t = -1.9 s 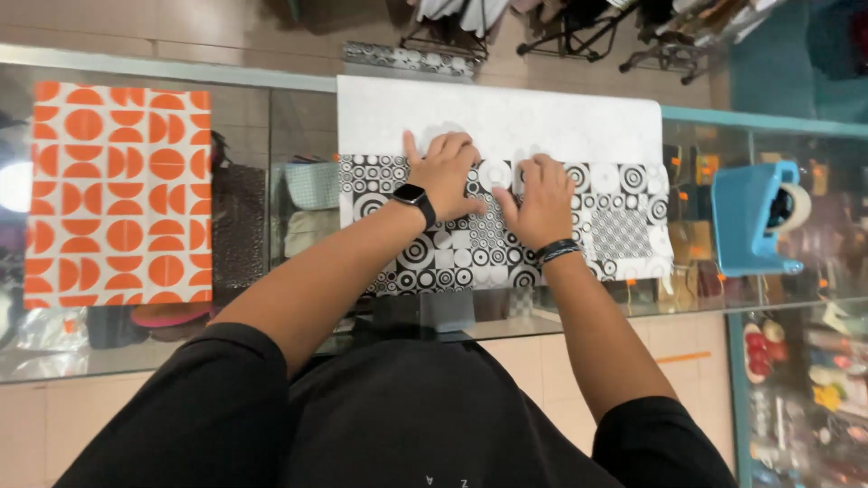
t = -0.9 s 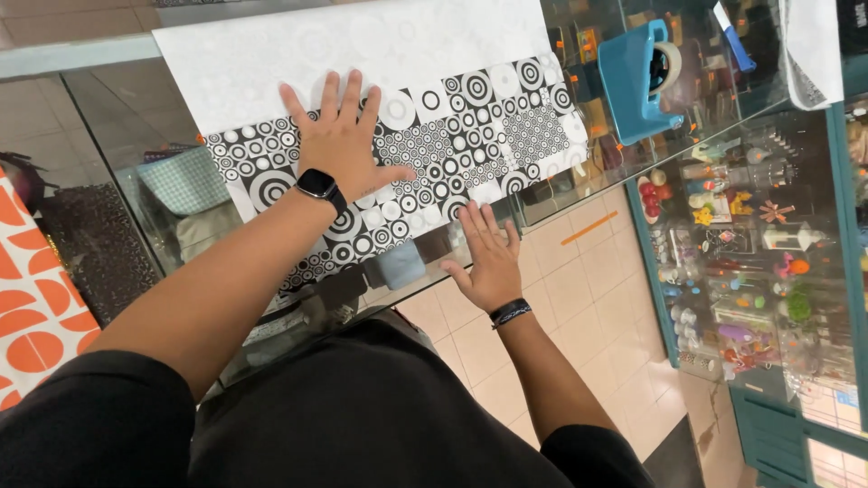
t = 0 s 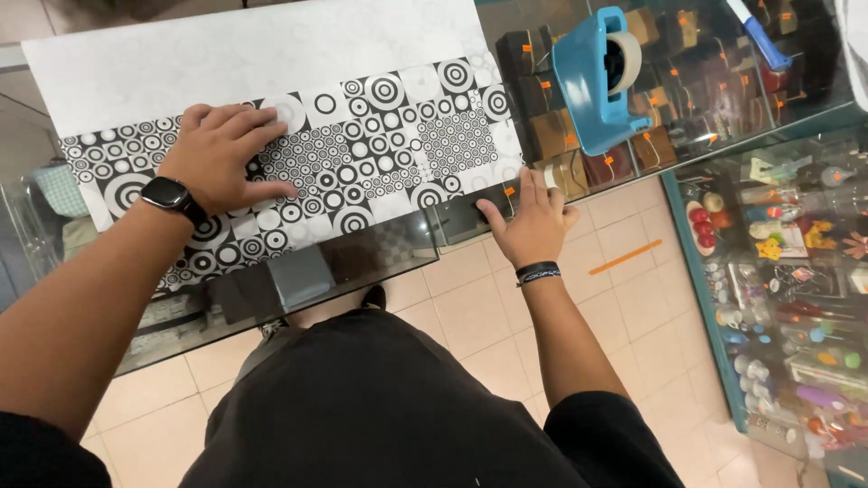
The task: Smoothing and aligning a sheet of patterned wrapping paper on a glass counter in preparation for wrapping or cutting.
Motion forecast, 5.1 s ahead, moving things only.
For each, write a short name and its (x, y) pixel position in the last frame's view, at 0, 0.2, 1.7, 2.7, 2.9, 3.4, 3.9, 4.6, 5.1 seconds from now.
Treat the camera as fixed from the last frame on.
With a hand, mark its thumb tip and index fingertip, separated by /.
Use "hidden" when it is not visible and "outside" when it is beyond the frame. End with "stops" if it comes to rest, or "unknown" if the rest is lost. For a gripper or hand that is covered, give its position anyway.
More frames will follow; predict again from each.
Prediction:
black-and-white patterned wrapping paper: (285, 129) (290, 129) (311, 135) (267, 136) (275, 127) (277, 121) (287, 126) (320, 125) (322, 132)
left hand: (298, 192)/(284, 127) (297, 191)/(286, 127) (315, 193)/(301, 127) (289, 209)/(289, 162) (283, 262)/(288, 215) (300, 269)/(306, 246) (270, 290)/(277, 259) (152, 297)/(145, 296) (373, 155)/(331, 93)
right hand: (477, 204)/(526, 171) (478, 202)/(523, 168) (190, 373)/(185, 303) (212, 330)/(245, 268) (283, 282)/(306, 247) (306, 268)/(308, 244) (437, 224)/(461, 194) (495, 200)/(521, 179) (496, 203)/(518, 183)

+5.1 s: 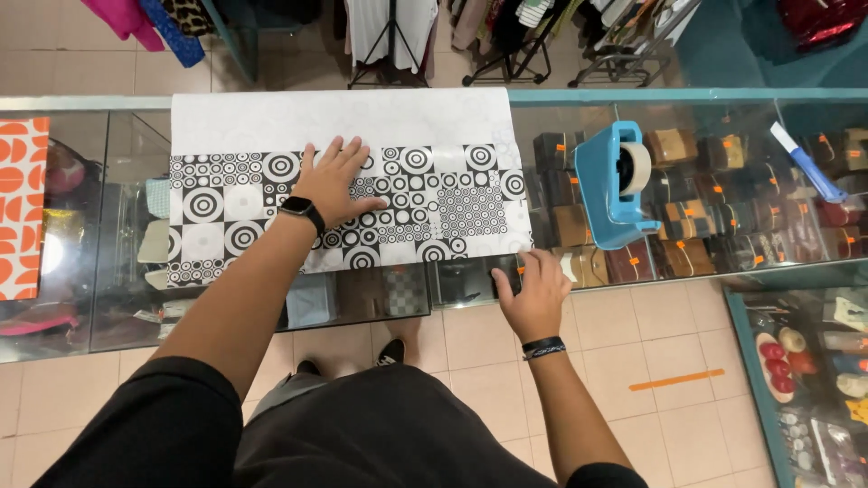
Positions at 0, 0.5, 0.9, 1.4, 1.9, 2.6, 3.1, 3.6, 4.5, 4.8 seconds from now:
black-and-white patterned wrapping paper: (349, 179) (347, 178) (345, 180) (331, 172) (308, 181) (339, 216) (359, 255) (337, 235) (321, 169) (325, 170)
left hand: (387, 205)/(366, 151) (376, 188)/(361, 146) (370, 191)/(366, 152) (358, 198)/(367, 160) (354, 227)/(363, 182) (344, 248)/(344, 207) (295, 277)/(296, 245) (274, 265)/(280, 247) (168, 218)/(195, 213) (213, 180)/(216, 160)
right hand: (493, 270)/(518, 256) (398, 262)/(394, 253) (363, 307)/(372, 256) (367, 301)/(372, 260) (373, 294)/(369, 289) (388, 349)/(386, 349) (402, 402)/(405, 403) (412, 339)/(406, 340) (398, 186)/(392, 177) (400, 190)/(393, 179)

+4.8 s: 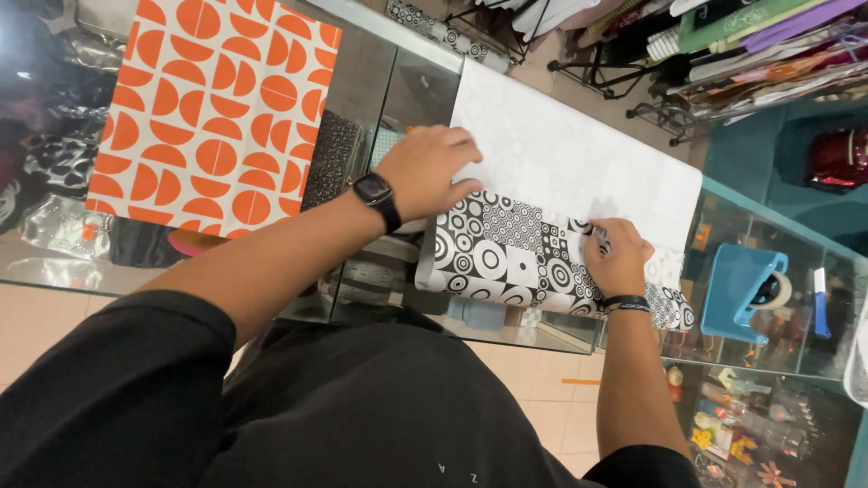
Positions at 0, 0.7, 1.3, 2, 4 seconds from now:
black-and-white patterned wrapping paper: (563, 210) (561, 187) (550, 175) (552, 177) (591, 197)
left hand: (476, 187)/(476, 162) (524, 187)/(534, 172) (529, 167)/(537, 178) (541, 192)/(543, 178) unknown
right hand: (593, 240)/(590, 226) (538, 247)/(563, 220) (415, 271)/(461, 211) (405, 279)/(444, 223) (414, 268)/(447, 221)

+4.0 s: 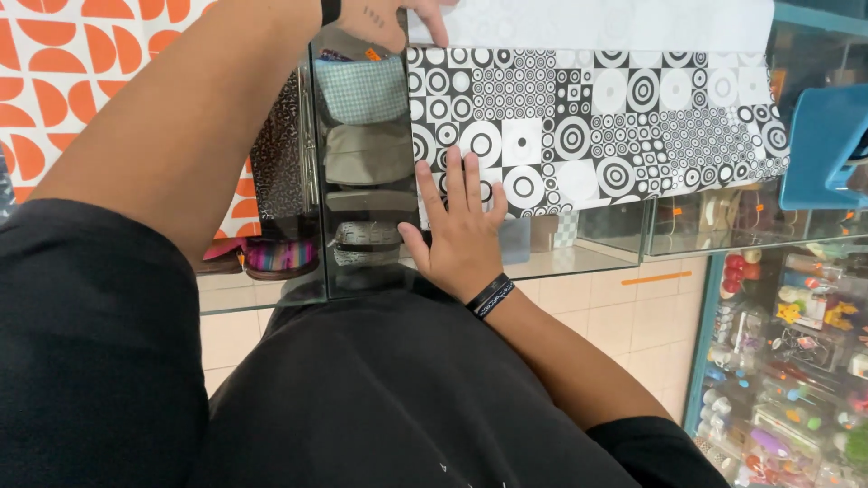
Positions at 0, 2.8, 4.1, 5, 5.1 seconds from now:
black-and-white patterned wrapping paper: (590, 81) (568, 95) (585, 78) (592, 94) (589, 90)
right hand: (399, 226)/(420, 163) (406, 279)/(414, 227) (404, 275)/(414, 225) (445, 254)/(467, 224) (478, 247)/(501, 224)

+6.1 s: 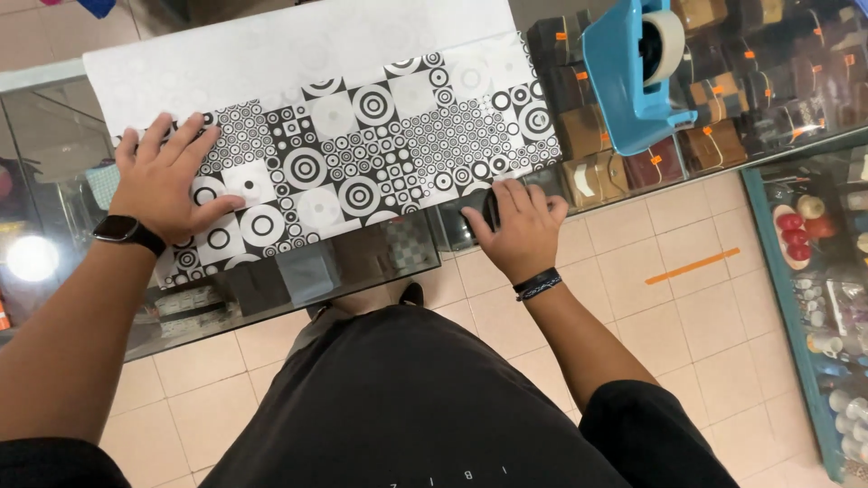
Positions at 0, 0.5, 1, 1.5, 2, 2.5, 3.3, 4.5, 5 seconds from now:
black-and-white patterned wrapping paper: (330, 129) (332, 123) (326, 122) (313, 119) (293, 119) (286, 127) (290, 126) (286, 115) (310, 111)
left hand: (242, 201)/(215, 128) (242, 202)/(215, 129) (243, 203)/(216, 129) (265, 181)/(219, 115) (266, 132)/(234, 104) (265, 139)/(234, 109) (282, 129)/(273, 105) (298, 238)/(320, 203) (323, 230)/(334, 215)
right hand: (465, 206)/(495, 184) (512, 188)/(547, 174) (459, 219)/(461, 190) (345, 261)/(314, 239) (336, 256)/(317, 239) (334, 252)/(314, 239) (315, 252)/(302, 232) (281, 266)/(327, 195) (362, 238)/(431, 187)

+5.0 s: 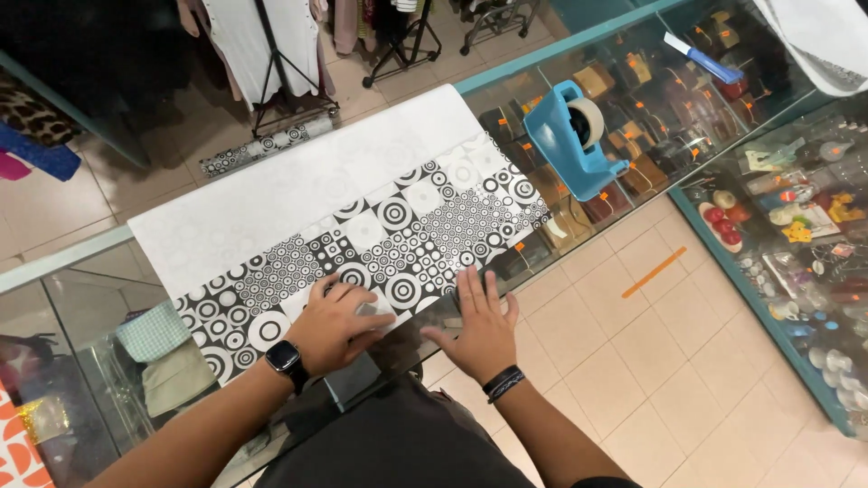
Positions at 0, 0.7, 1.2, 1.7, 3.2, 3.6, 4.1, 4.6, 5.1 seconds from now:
left hand: (383, 335)/(387, 318) (399, 330)/(391, 329) (415, 312)/(390, 315) (383, 339)/(358, 338) (347, 362)/(337, 358) (422, 310)/(420, 278) (414, 316)/(410, 278) (287, 395)/(278, 352) (278, 401)/(269, 368)
right hand: (418, 332)/(462, 272) (503, 255)/(545, 221) (403, 370)/(415, 299) (479, 305)/(498, 245) (513, 260)/(534, 223) (513, 261)/(531, 227) (444, 331)/(453, 274) (517, 262)/(529, 232) (444, 300)/(452, 258)

